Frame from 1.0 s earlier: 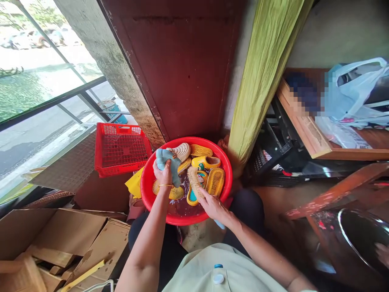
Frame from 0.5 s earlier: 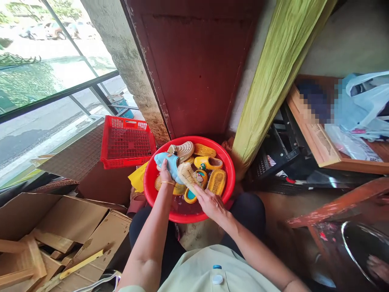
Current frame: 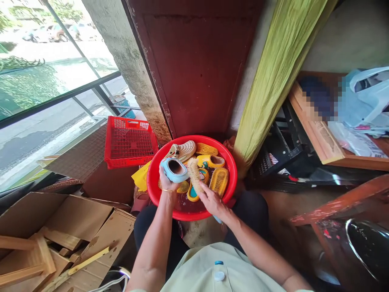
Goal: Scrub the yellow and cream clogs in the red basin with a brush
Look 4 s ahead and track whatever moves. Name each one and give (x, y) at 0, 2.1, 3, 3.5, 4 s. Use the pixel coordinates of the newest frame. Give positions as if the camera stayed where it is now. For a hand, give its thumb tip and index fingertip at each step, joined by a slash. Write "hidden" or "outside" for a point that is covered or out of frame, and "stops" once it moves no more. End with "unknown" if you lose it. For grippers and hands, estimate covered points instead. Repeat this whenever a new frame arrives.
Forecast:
scrub brush with blue handle: (196, 178) (207, 189) (211, 186) (209, 183) (194, 194)
plain yellow clog: (180, 187) (180, 187) (177, 173) (186, 176) (186, 188)
right hand: (201, 194)/(197, 182) (201, 198)/(206, 192) (207, 193)/(208, 187) (207, 192)/(209, 183) (199, 205)/(194, 197)

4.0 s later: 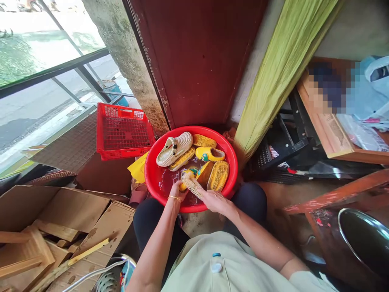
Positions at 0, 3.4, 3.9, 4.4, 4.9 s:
scrub brush with blue handle: (195, 187) (207, 173) (211, 160) (198, 180) (202, 178)
plain yellow clog: (186, 181) (189, 168) (200, 164) (172, 160) (169, 160)
left hand: (184, 182)/(184, 179) (187, 179)/(182, 171) (196, 177)/(191, 154) (180, 171)/(176, 164) (168, 165)/(172, 162)
right hand: (200, 198)/(195, 190) (210, 180)/(207, 172) (212, 174)/(208, 166) (206, 193)/(200, 184) (209, 193)/(203, 184)

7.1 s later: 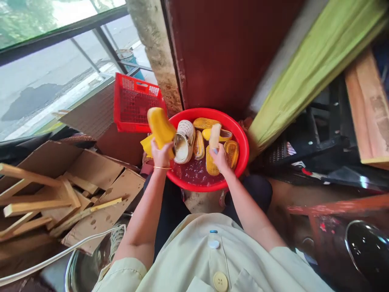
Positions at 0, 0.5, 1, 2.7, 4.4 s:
scrub brush with blue handle: (215, 139) (212, 150) hidden (205, 161) (226, 163)
plain yellow clog: (161, 128) (94, 256) (100, 278) hidden hidden
yellow clog with teal insole: (211, 161) (211, 161) (211, 161) (194, 159) (180, 166)
left hand: (170, 146)/(160, 138) (109, 240)/(105, 249) (117, 230)/(104, 233) (189, 155)/(196, 158) unknown
right hand: (209, 149)/(215, 144) (202, 167)/(217, 151) unknown

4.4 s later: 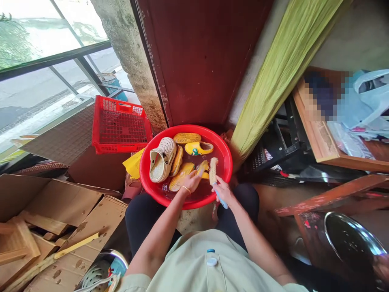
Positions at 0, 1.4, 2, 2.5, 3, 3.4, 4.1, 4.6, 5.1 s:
scrub brush with blue handle: (213, 175) (192, 187) (201, 165) (198, 169) (204, 171) (212, 169) (195, 166) (200, 163) (200, 153)
cream clog: (162, 160) (162, 160) (162, 160) (162, 160) (162, 160) (166, 154) (189, 165) stops
yellow slipper with blue insole: hidden (184, 173) (191, 178) (185, 175) (193, 182) (210, 169) stops
right hand: (212, 184)/(213, 177) (195, 193)/(190, 189) (200, 174)/(198, 168) (202, 183)/(199, 173) (211, 183)/(207, 174) (213, 177)/(213, 169) (203, 178)/(200, 167) (206, 177)/(201, 167) (204, 162)/(201, 154)

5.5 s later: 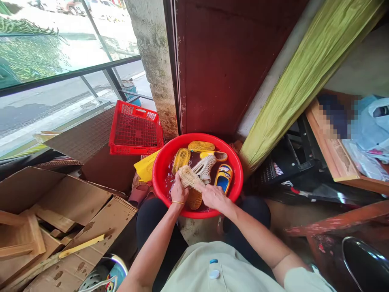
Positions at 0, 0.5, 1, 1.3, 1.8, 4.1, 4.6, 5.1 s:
scrub brush with blue handle: (192, 179) (208, 182) (206, 186) (203, 196) (204, 194) (204, 171) (201, 179) (195, 190)
cream clog: (201, 170) (196, 174) (203, 174) (199, 174) (200, 176) (204, 189) stops
yellow slipper with blue insole: (181, 161) (181, 161) (181, 161) (181, 161) (181, 161) hidden (195, 167) hidden
left hand: (186, 188)/(179, 173) (185, 183)/(181, 177) (194, 186)/(189, 183) (188, 183)/(183, 181) (188, 185)/(184, 184) unknown
right hand: (207, 193)/(198, 181) (211, 196)/(207, 183) (203, 179)/(201, 177) (207, 208)/(200, 199) (212, 206)/(206, 203) (213, 186)/(206, 175) (196, 184)/(192, 177) (203, 202)/(196, 192)

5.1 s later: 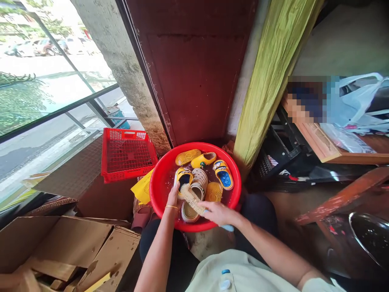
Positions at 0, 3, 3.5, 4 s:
scrub brush with blue handle: (193, 201) (203, 148) (210, 159) (194, 174)
cream clog: (194, 195) (184, 183) (187, 200) (187, 200)
yellow slipper with green charm: (204, 160) (196, 161) (191, 167) (183, 181)
right hand: (204, 212)/(196, 203) (201, 160)/(202, 156) (201, 165)/(200, 168) (205, 187)/(201, 176)

